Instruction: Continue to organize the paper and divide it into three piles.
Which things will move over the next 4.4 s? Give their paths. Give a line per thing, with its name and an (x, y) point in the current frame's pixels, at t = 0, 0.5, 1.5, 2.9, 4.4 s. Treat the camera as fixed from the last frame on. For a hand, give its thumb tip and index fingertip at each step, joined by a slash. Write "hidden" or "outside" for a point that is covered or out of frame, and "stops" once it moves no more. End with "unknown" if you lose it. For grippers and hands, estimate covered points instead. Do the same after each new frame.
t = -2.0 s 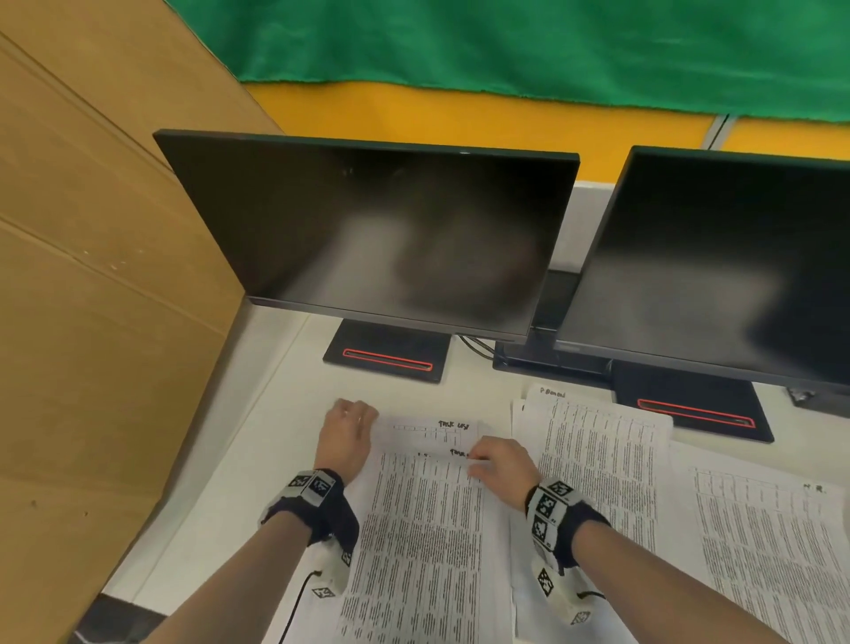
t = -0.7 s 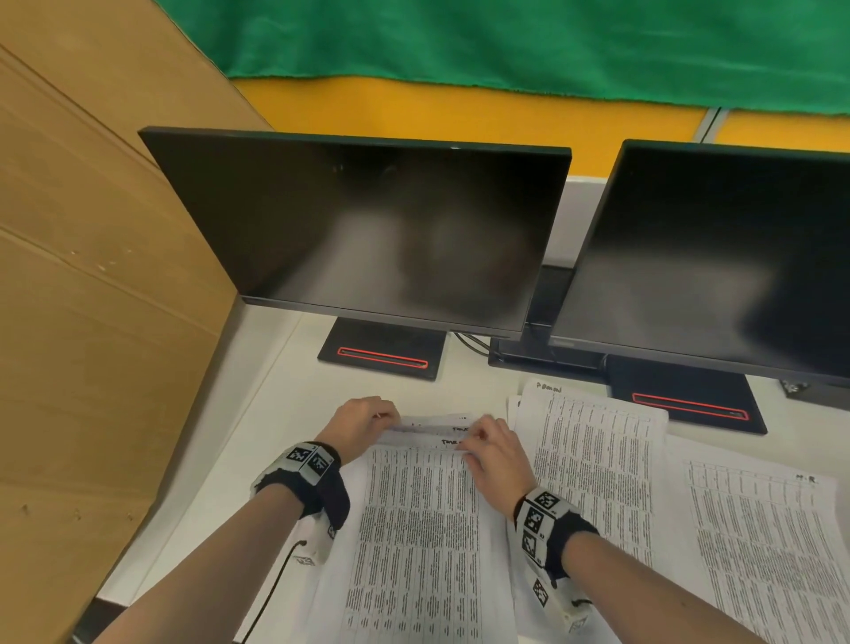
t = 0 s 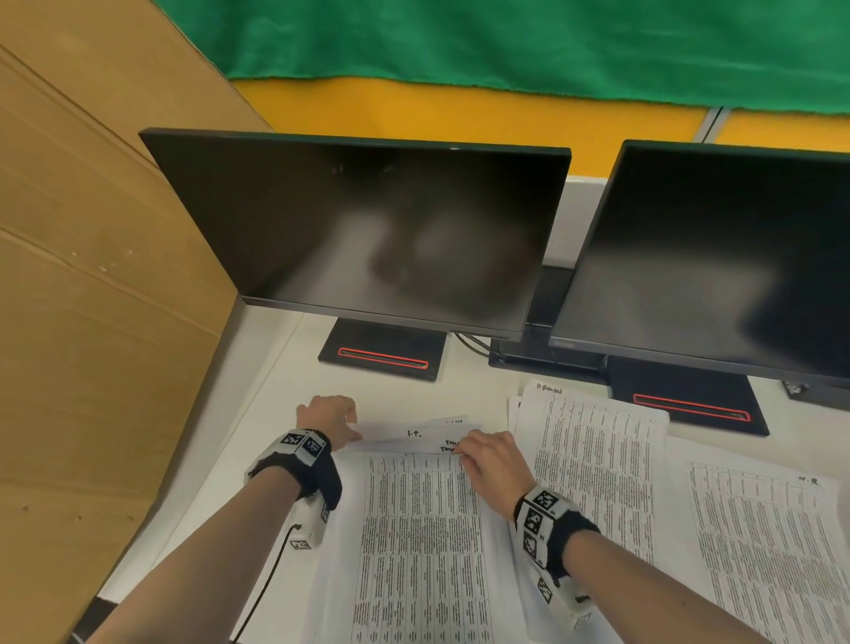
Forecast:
stack of printed papers marked Task List: (420, 539) (418, 539) (439, 561) (430, 537) (424, 536)
stack of printed papers marked I.T.: (405, 436) (405, 428) (351, 437) (377, 542) (375, 538)
left hand: (361, 432)/(354, 421) (365, 409)/(355, 416) (306, 299)/(309, 306) (370, 419)/(364, 426) (363, 419)/(360, 420)

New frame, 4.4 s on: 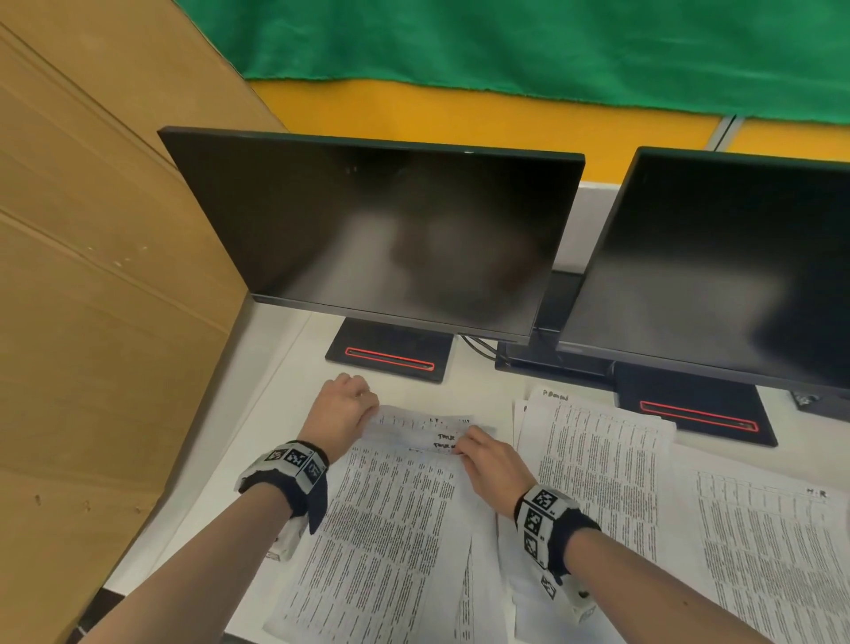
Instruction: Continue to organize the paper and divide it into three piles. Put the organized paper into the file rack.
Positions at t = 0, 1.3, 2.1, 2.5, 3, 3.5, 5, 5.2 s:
stack of printed papers marked Task List: (428, 538) (432, 537) (401, 539) stops
stack of printed papers marked I.T.: (379, 538) (388, 530) hidden hidden hidden hidden (400, 341) (405, 332)
left hand: (369, 419)/(366, 420) (362, 419)/(368, 424) (369, 411)/(365, 430) (351, 409)/(353, 411) (355, 422)/(356, 427) (362, 396)/(367, 389) (359, 325)/(343, 313) (366, 333)/(351, 324)
right hand: (463, 454)/(452, 452) (456, 447)/(460, 453) (477, 502)/(458, 490) (478, 509)/(459, 495) (483, 517)/(464, 505) (465, 455)/(458, 449) (450, 335)/(454, 328) (454, 339)/(453, 325)

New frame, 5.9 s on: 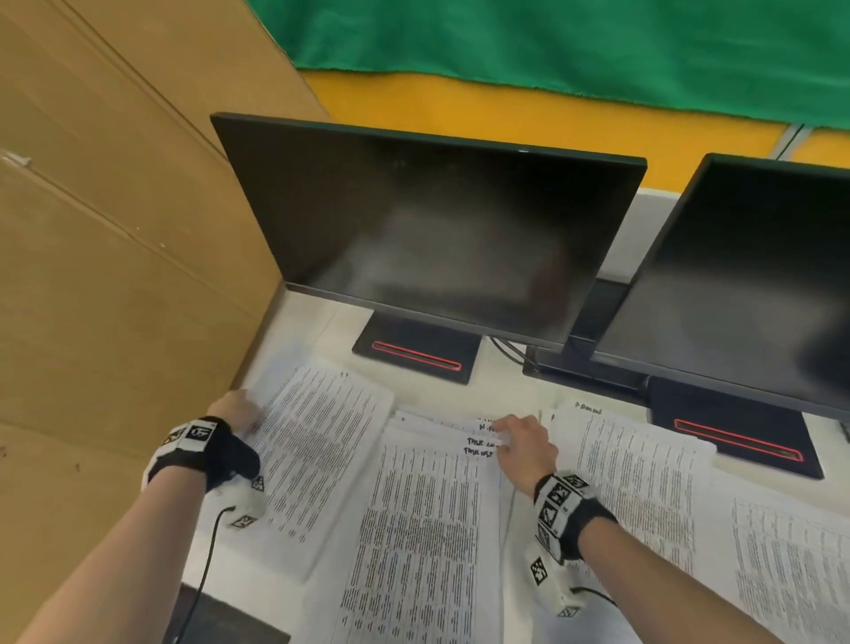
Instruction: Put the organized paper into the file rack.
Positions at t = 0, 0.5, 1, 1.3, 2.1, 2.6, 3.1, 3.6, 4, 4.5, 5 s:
stack of printed papers marked Task List: (418, 538) (424, 538) (435, 543) (438, 540) (441, 538) (443, 529) (448, 527) (452, 524) (449, 521) (460, 509) (471, 488)
stack of printed papers marked I.T.: (303, 451) (284, 460) stops
single printed sheet marked H.R.: hidden hidden (478, 447) (479, 445) (469, 438) (508, 451) (526, 441) (742, 571) (807, 612) (827, 617) hidden
left hand: (248, 408)/(244, 403) (437, 439)/(447, 409) (445, 460)/(453, 465) (446, 465)/(454, 460) (445, 451)/(454, 454) (452, 440)/(452, 434) (450, 438)/(444, 432) (447, 436)/(450, 424) (453, 439)/(456, 424) (472, 412)/(472, 417) (494, 397)/(493, 397)
right hand: (504, 444)/(491, 427) (512, 427)/(503, 424) (510, 430)/(506, 433) (497, 433)/(505, 437) (501, 439)/(495, 432) (535, 478)/(523, 461) (577, 454)/(578, 436) outside/(843, 550) outside (515, 488)/(524, 463) (506, 454)/(516, 440)

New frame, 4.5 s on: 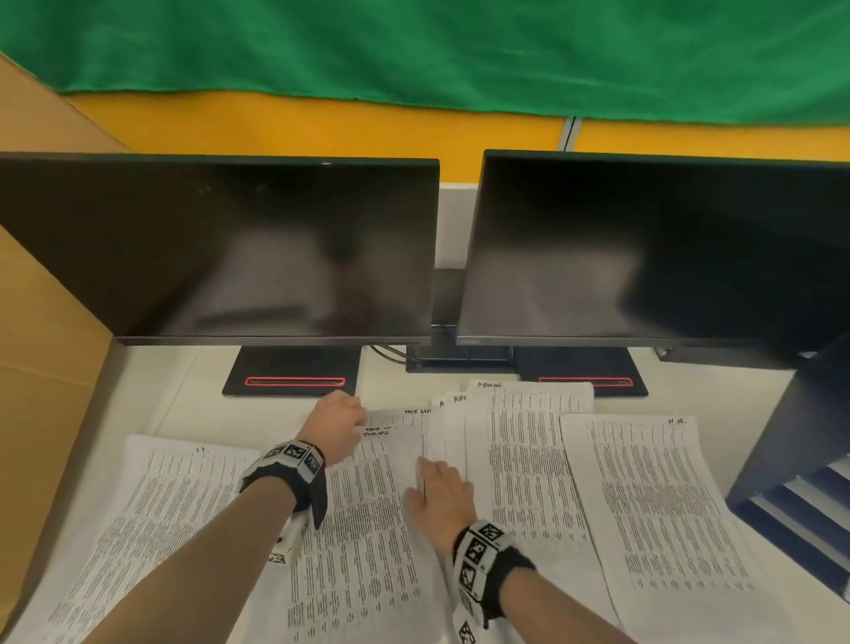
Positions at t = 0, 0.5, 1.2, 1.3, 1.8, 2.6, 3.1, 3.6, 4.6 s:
stack of printed papers marked Task List: (359, 524) (360, 499) (362, 475) (356, 477) (356, 492) (360, 528) (360, 483) (319, 373) (321, 391)
left hand: (360, 423)/(363, 428) (370, 404)/(369, 404) (306, 416)/(305, 409) (299, 417)/(301, 414) (292, 437)/(291, 431) (297, 476)/(301, 469) (300, 426)/(283, 408) (273, 355)/(241, 337) (294, 392)/(284, 385)
right hand: (412, 484)/(419, 457) (396, 455)/(405, 438) (435, 384)/(425, 396) (427, 387)/(424, 399) (428, 405)/(455, 362) (441, 447)/(426, 439) (431, 402)/(448, 379) (368, 354)/(370, 342) (388, 385)/(384, 381)

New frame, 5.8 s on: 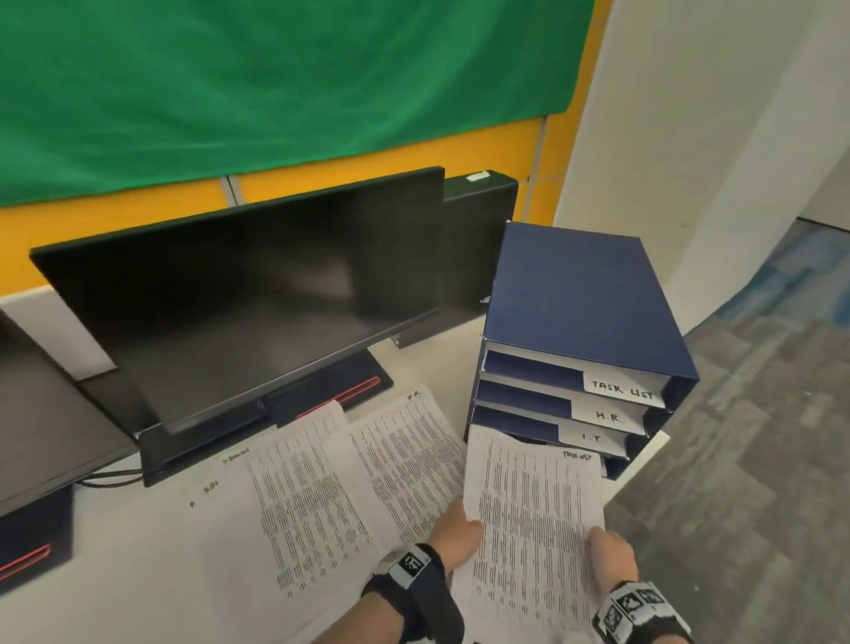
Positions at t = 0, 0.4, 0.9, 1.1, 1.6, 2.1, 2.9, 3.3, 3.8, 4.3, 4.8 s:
stack of printed papers marked Task List: (531, 531) (549, 491) (569, 416) (570, 398) hidden hidden hidden hidden hidden hidden hidden
stack of printed papers marked H.R.: (409, 467) (409, 467) (409, 467) (409, 467) (409, 467) (410, 478) (420, 424) (425, 350) (407, 402) stops
left hand: (487, 523)/(502, 492) (483, 458)/(483, 446) (493, 423)/(502, 425) (503, 398)/(514, 394) (404, 437)/(411, 443) (352, 491)/(338, 499) (355, 468)/(347, 484) (365, 376)/(351, 367) (362, 388)/(341, 376) (364, 396)/(346, 382) (365, 439)/(354, 425)
right hand: (589, 532)/(584, 547) (623, 495)/(610, 501) (658, 395)/(623, 402) (637, 459)/(605, 451) (582, 350)/(552, 354) (458, 459)/(473, 446) (479, 400)/(468, 393) (483, 375)/(483, 370) (451, 387)/(454, 374) (453, 373)/(452, 372) (447, 412)/(446, 388)

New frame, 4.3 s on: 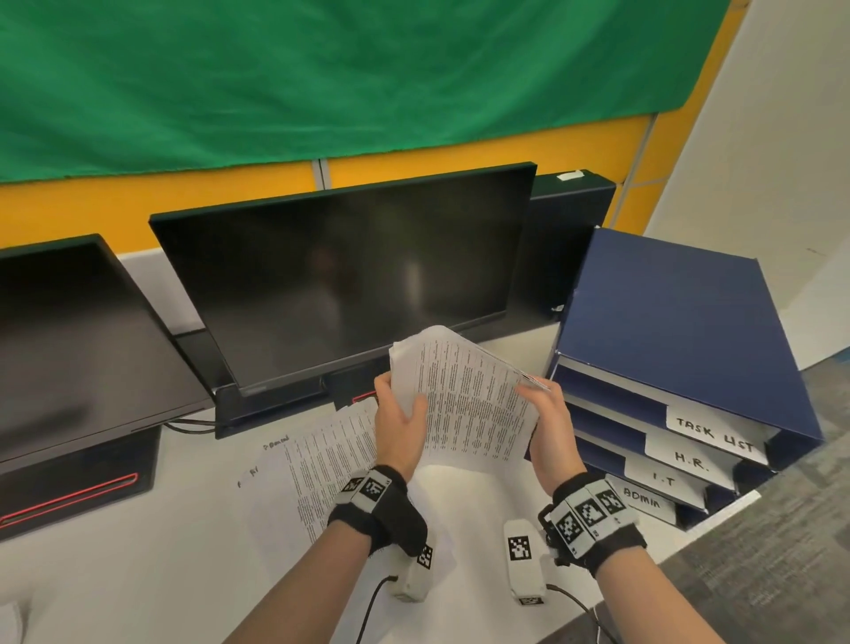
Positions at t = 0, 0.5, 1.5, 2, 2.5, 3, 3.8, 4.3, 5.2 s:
stack of printed papers marked H.R.: (467, 401) (462, 404) (464, 412) (588, 532) (634, 470) (643, 440) hidden hidden hidden
stack of printed papers marked Admin: (316, 485) (316, 485) (316, 485) (316, 485) (316, 485) (316, 485) (337, 506) (365, 422) (372, 415)
left hand: (423, 392)/(407, 375) (418, 434)/(408, 417) (411, 411)/(401, 391) (516, 477)/(519, 461) (536, 465)/(550, 455) (532, 425)/(532, 431) (283, 509)/(252, 518) (336, 420)/(330, 406) (337, 405)/(330, 391)
right hand: (519, 384)/(517, 382) (505, 422)/(507, 397) (511, 429)/(509, 410) (641, 555)/(627, 554) (700, 478)/(664, 478) (635, 463)/(626, 456) (411, 491)/(426, 481) (440, 460)/(436, 445) (434, 401)/(446, 389)

